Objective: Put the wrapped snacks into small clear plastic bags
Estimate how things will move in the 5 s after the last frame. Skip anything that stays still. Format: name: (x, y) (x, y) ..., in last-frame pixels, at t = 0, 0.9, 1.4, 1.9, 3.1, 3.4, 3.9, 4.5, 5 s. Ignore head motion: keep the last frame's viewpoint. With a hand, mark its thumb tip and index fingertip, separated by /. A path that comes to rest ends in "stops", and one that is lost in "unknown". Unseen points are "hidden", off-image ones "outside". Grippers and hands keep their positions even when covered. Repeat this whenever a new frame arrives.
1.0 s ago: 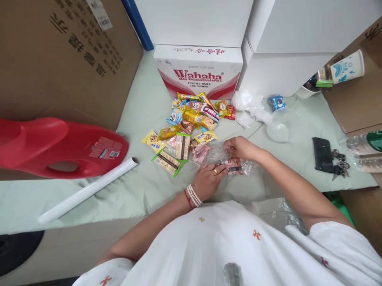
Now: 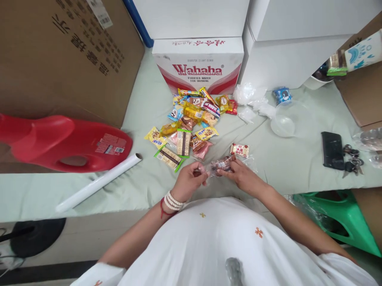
red-brown snack packet: (222, 165) (224, 165) (217, 161) (212, 163) (308, 108) (285, 116) stops
clear plastic bag: (218, 167) (227, 165) (220, 162) (212, 163) (308, 108) (285, 116) stops
blue snack packet in clear plastic: (282, 95) (282, 95) (282, 95) (282, 95) (282, 95) (282, 95) (280, 94) (306, 87) (296, 129)
left hand: (211, 172)/(206, 176) (223, 171)/(219, 161) (221, 166)/(218, 156) (218, 157)/(219, 158) (203, 166)/(204, 166) (188, 174)/(189, 173) (183, 177)/(186, 175) (184, 179)/(187, 177) (185, 179)/(189, 177)
right hand: (229, 174)/(216, 172) (238, 153)/(236, 155) (230, 160)/(224, 159) (212, 175)/(211, 159) (311, 107)/(307, 103) (285, 116)/(284, 120) (282, 90)/(289, 92) (305, 92)/(304, 83) (291, 124)/(285, 126)

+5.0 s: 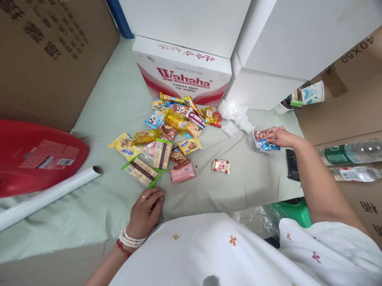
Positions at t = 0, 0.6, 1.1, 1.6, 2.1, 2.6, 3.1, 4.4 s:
clear plastic bag: (230, 130) (230, 128) (215, 169) (209, 185) (203, 184) (201, 180) (197, 180) (208, 183)
left hand: (162, 198)/(166, 195) (155, 205)/(162, 202) (190, 196)/(188, 182) (192, 177)/(189, 181) (189, 188)/(187, 191) (192, 178)/(190, 179) (178, 169)/(178, 175) (192, 189)/(201, 182)
right hand: (266, 141)/(261, 141) (238, 132)/(233, 129) (209, 168)/(214, 171) (215, 190)/(217, 192) (206, 182)/(208, 179) (206, 189)/(202, 189) (216, 193)/(216, 181) (213, 195)/(214, 180)

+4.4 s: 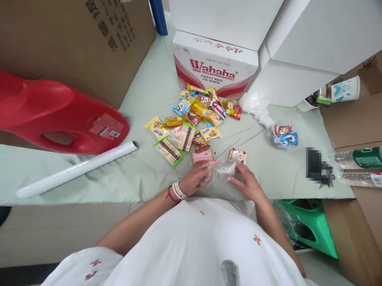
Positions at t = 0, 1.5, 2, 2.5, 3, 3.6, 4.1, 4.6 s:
clear plastic bag: (224, 169) (236, 177) (231, 184) (228, 177) (228, 177) (220, 175) (221, 173) (226, 173)
pink snack packet: (202, 156) (202, 156) (202, 154) (230, 165) (236, 158) (225, 168) stops
pink snack packet: (176, 133) (176, 133) (176, 133) (176, 133) (176, 133) (176, 133) (185, 124) (225, 161)
small white and red candy packet: (238, 156) (235, 149) (246, 145) stops
left hand: (214, 167)/(220, 165) (219, 187)/(225, 185) (218, 188)/(227, 181) (215, 181)/(226, 167) (211, 176)/(216, 162) (205, 173)/(210, 161) (206, 173)/(210, 161) (203, 171)/(209, 161)
right hand: (230, 178)/(231, 166) (243, 149)/(240, 144) (204, 157)/(200, 149) (234, 171)/(230, 165) (237, 163)/(232, 154) (186, 128)/(182, 129) (192, 119)/(191, 121) (231, 158)/(227, 162)

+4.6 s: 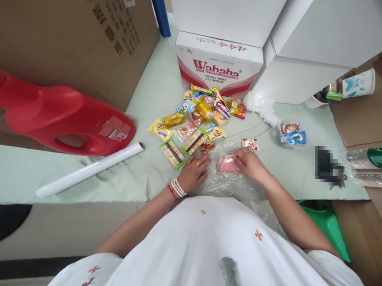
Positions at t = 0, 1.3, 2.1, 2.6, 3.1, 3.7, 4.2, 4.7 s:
clear plastic bag: (230, 173) (230, 165) (230, 166) (236, 166) (234, 167) (235, 168) (227, 164) (221, 163)
pink snack packet: (229, 168) (229, 168) (225, 167) (232, 168) (232, 169) (231, 171) (226, 165) (221, 164)
left hand: (207, 172)/(212, 161) (207, 156)/(204, 151) (203, 161)/(203, 162) (226, 164)/(229, 163) (227, 165)/(222, 162) (227, 167)/(229, 169) (225, 165)/(219, 158) (223, 160)/(218, 161)
right hand: (234, 158)/(231, 162) (239, 147)/(237, 140) (232, 176)/(220, 169) (247, 167)/(242, 162) (245, 160)/(244, 161) (248, 158)/(248, 158) (228, 172)/(222, 172) (220, 180)/(215, 169)

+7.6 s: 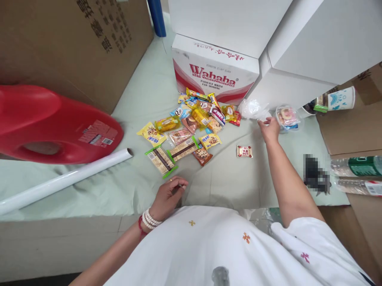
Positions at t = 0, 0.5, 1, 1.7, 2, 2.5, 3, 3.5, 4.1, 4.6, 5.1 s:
clear plastic bag: (264, 117) (226, 165) (224, 177) (221, 177) (221, 176) (216, 176) (209, 177) (217, 196) (219, 186) (223, 184) (218, 176)
left hand: (186, 186)/(188, 186) (209, 187)/(208, 171) (211, 168)/(208, 170) (218, 189)/(212, 179) (217, 177)/(215, 181) (216, 176)/(211, 179) (209, 177)/(203, 180) (209, 187)/(200, 188) (213, 193)/(206, 193) (202, 183)/(197, 184) (210, 168)/(205, 175)
right hand: (261, 122)/(264, 120) (232, 170)/(232, 166) (246, 173)/(246, 173) (223, 169)/(225, 172) (221, 171)/(223, 174) (219, 178)/(220, 179) (227, 177)/(227, 181) (231, 192)/(234, 195) (217, 192)/(217, 195) (231, 190)/(232, 195) (230, 196)/(232, 202)

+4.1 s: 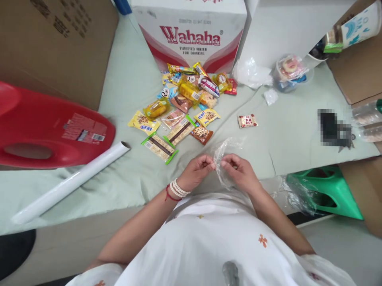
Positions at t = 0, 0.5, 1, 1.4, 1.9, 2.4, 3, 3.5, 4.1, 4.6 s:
clear plastic bag: (226, 159) (230, 156) (223, 148) (224, 152) (220, 154) (225, 158) (224, 165) (215, 159) (221, 140) (211, 148)
left hand: (218, 164)/(212, 169) (205, 157)/(200, 161) (211, 139)/(208, 150) (211, 148)/(216, 148) (207, 136)/(209, 141) (214, 147)/(214, 147) (216, 154)/(219, 156) (209, 139)/(210, 145) (193, 135)/(195, 143) (200, 140)/(197, 146)
right hand: (224, 163)/(225, 168) (239, 159)/(242, 165) (239, 166)/(243, 171) (238, 138)/(236, 141) (237, 139)/(237, 141) (235, 138)/(234, 143) (219, 131)/(221, 141) (212, 137)/(216, 145) (223, 141)/(223, 144) (216, 148)/(212, 150)

